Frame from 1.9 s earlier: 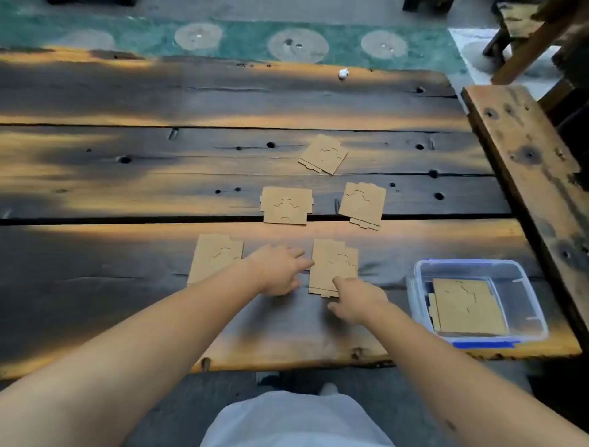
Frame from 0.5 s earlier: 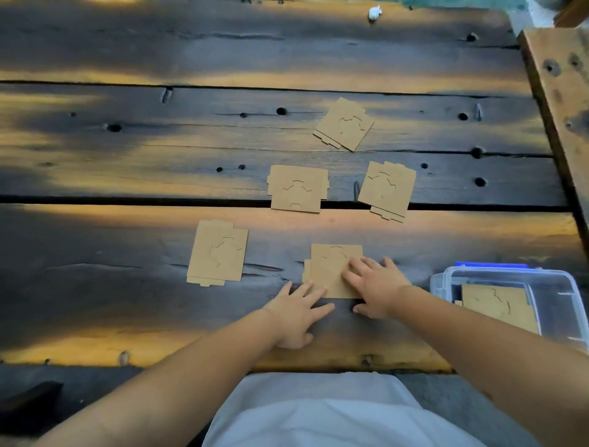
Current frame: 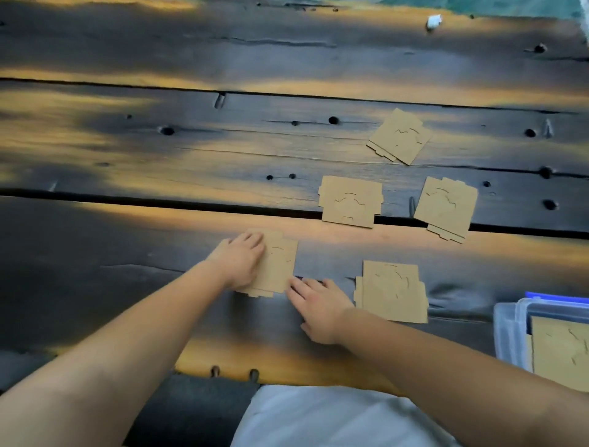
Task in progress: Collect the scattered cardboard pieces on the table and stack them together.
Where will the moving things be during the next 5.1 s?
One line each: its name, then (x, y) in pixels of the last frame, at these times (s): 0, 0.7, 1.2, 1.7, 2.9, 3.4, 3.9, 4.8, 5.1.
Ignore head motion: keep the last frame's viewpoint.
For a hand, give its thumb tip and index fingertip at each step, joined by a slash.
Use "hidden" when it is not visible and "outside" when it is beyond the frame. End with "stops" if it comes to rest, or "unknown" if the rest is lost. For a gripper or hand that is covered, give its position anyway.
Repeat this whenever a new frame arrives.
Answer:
brown cardboard piece: (269, 265) (297, 274) (299, 283) (382, 291) (391, 296) stops
brown cardboard piece: (351, 201) (351, 201) (351, 201) (351, 201) (353, 199) (350, 203) (358, 215) (374, 236) (389, 255)
left hand: (255, 266)/(263, 241) (275, 300)/(272, 289) (273, 281)/(268, 281) (357, 296)/(359, 293) (352, 214)/(336, 198) (346, 209)/(333, 196) (339, 218)/(336, 208) (374, 253)/(374, 260) (357, 248)/(361, 243)
right hand: (301, 321)/(288, 285) (310, 304)/(318, 261) (320, 286)/(326, 280) (411, 295)/(418, 284) (384, 225)/(391, 213) (367, 211)/(378, 197) (369, 212)/(380, 192) (395, 244)/(402, 227) (416, 255)/(422, 232)

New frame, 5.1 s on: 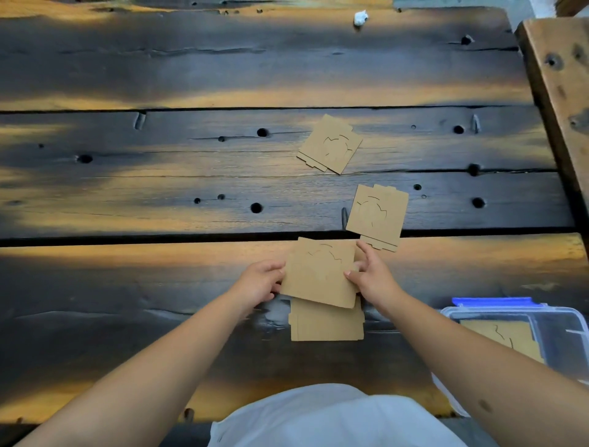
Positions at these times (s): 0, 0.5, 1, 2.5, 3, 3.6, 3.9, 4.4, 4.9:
brown cardboard piece: (321, 272) (329, 306) (327, 306) (381, 262) (380, 217) (379, 219) (366, 222) (332, 243) (328, 200)
left hand: (282, 272)/(289, 264) (299, 311)/(308, 307) (298, 306)/(298, 310) (369, 269)/(361, 260) (386, 235)/(379, 235) (383, 232)/(374, 232) (358, 243)/(343, 241) (310, 249)/(309, 241) (306, 180)/(307, 165)
right hand: (345, 271)/(352, 245) (351, 306)/(355, 289) (353, 305)/(358, 300) (407, 257)/(406, 238) (394, 200)/(390, 183) (383, 210)/(389, 188) (379, 215)/(390, 205) (356, 246)/(360, 240) (334, 217)/(338, 212)

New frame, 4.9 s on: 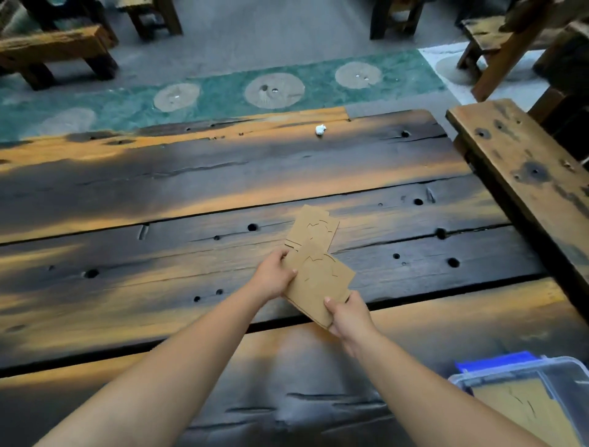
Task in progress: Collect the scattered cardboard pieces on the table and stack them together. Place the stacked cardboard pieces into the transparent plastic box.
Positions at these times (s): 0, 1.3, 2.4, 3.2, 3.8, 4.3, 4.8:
brown cardboard piece: (318, 284) (299, 246) (320, 362) (320, 364) (318, 365) (327, 403) (376, 441)
left hand: (295, 269)/(294, 255) (298, 244)/(289, 225) (300, 361)/(290, 349) (296, 365)/(287, 362) (298, 368)/(285, 352) (301, 391)/(297, 374) (342, 411)/(337, 390)
right hand: (325, 299)/(328, 294) (300, 254)/(316, 254) (341, 355)/(350, 347) (341, 357)/(346, 342) (336, 359)/(340, 350) (346, 377)/(346, 368) (394, 411)/(397, 396)

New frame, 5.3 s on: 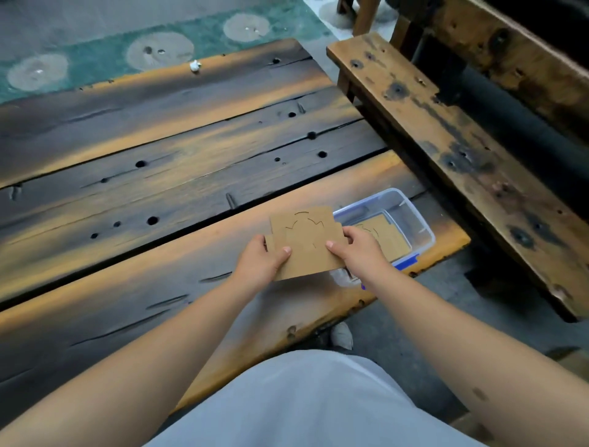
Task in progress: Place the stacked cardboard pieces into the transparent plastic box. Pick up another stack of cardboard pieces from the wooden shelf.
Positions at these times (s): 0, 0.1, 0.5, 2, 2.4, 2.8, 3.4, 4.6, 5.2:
brown cardboard piece: (306, 242) (321, 238) (372, 234) (377, 242) stops
left hand: (289, 246)/(278, 238) (305, 244)/(288, 228) (353, 240)/(339, 229) (352, 227)/(356, 243) (360, 241)/(351, 253) (361, 235)/(338, 237) (340, 179)/(297, 146) (364, 192)/(347, 143) outside
right hand: (328, 240)/(329, 232) (343, 237)/(343, 230) (385, 231)/(385, 222) (380, 207)/(380, 228) (373, 221)/(381, 226) (370, 221)/(378, 221) (348, 184)/(343, 138) (371, 200)/(398, 166) outside

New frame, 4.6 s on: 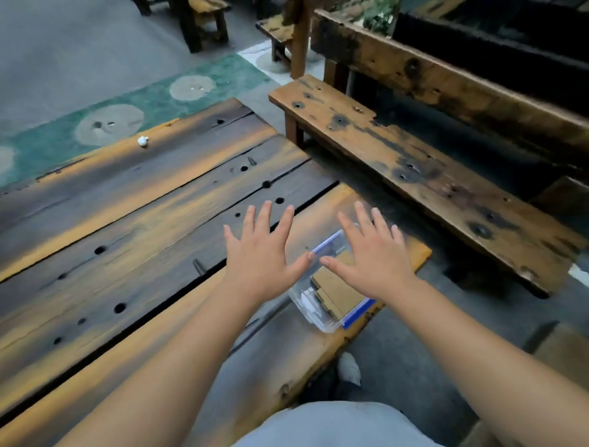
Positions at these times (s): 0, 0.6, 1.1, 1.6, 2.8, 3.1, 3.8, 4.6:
left hand: (312, 247)/(289, 204) (535, 324)/(539, 261) outside unknown
right hand: (321, 254)/(340, 212) (541, 335)/(581, 303) outside unknown

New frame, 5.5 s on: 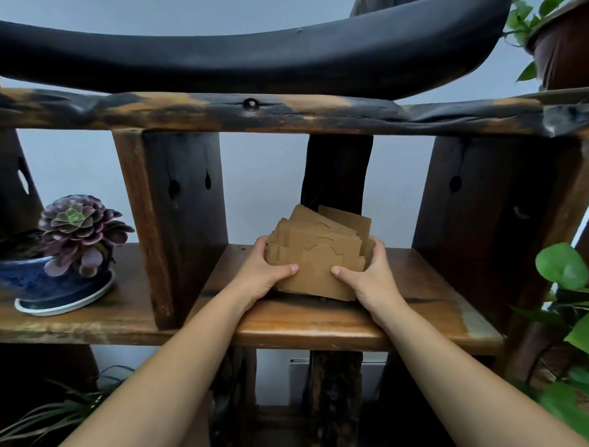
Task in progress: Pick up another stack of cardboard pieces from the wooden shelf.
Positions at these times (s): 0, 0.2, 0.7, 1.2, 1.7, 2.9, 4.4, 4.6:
thick stack of cardboard pieces: (318, 255) (317, 261) (320, 265) (318, 263) (319, 262) (325, 267) outside outside
left hand: (300, 267)/(282, 239) (304, 270)/(285, 237) (308, 271)/(291, 244) (304, 267)/(290, 237) (306, 267)/(294, 239) (306, 271)/(292, 253) outside outside
right hand: (331, 267)/(359, 236) (344, 249)/(344, 243) (332, 266)/(346, 243) (328, 263)/(351, 236) (334, 258)/(346, 240) (341, 276)/(354, 258) outside outside

